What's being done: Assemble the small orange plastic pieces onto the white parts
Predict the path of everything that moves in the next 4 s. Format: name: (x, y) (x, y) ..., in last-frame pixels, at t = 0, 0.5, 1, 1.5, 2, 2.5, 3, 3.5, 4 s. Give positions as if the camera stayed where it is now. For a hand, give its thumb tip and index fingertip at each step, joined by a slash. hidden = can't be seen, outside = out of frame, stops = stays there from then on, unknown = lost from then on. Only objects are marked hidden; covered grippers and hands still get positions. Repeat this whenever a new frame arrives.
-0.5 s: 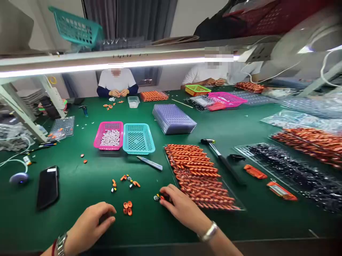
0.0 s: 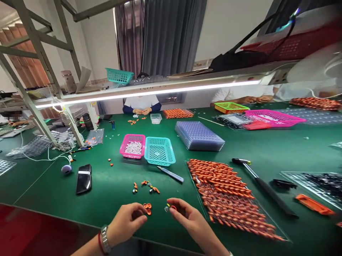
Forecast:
orange earbud body with wired white part: (170, 207) (159, 222) (166, 221) (169, 218) (168, 215) (164, 212) (161, 211) stops
left hand: (147, 216)/(147, 214) (154, 222)/(154, 223) (149, 200)/(151, 204) (155, 202)/(155, 202) (161, 205)/(162, 200) (159, 204)/(157, 198) (156, 202)/(155, 198) (153, 201)/(156, 195) (155, 201)/(155, 198)
right hand: (168, 206)/(166, 203) (153, 220)/(154, 222) (161, 212)/(162, 219) (164, 206)/(165, 214) (161, 202)/(162, 210) (158, 198)/(159, 204) (158, 198)/(159, 202) stops

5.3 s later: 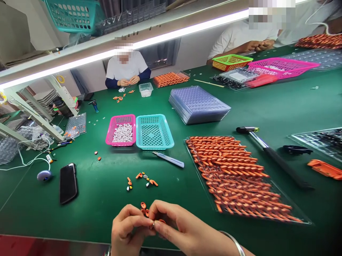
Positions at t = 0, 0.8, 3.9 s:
orange earbud body with wired white part: (159, 223) (155, 225) (155, 231)
right hand: (152, 222)/(154, 231) (147, 220)/(150, 226) (152, 224)/(150, 216)

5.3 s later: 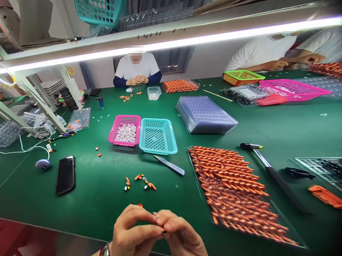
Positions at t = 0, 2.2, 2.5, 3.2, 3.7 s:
orange earbud body with wired white part: (164, 233) (149, 218) (149, 216) (150, 218) (152, 219)
small orange plastic cap: hidden (144, 211) (147, 209) (147, 209) (153, 215)
left hand: (160, 234)/(164, 232) (148, 217)/(147, 213) (149, 216)/(146, 215) (150, 221)/(150, 222) (148, 221)/(150, 223)

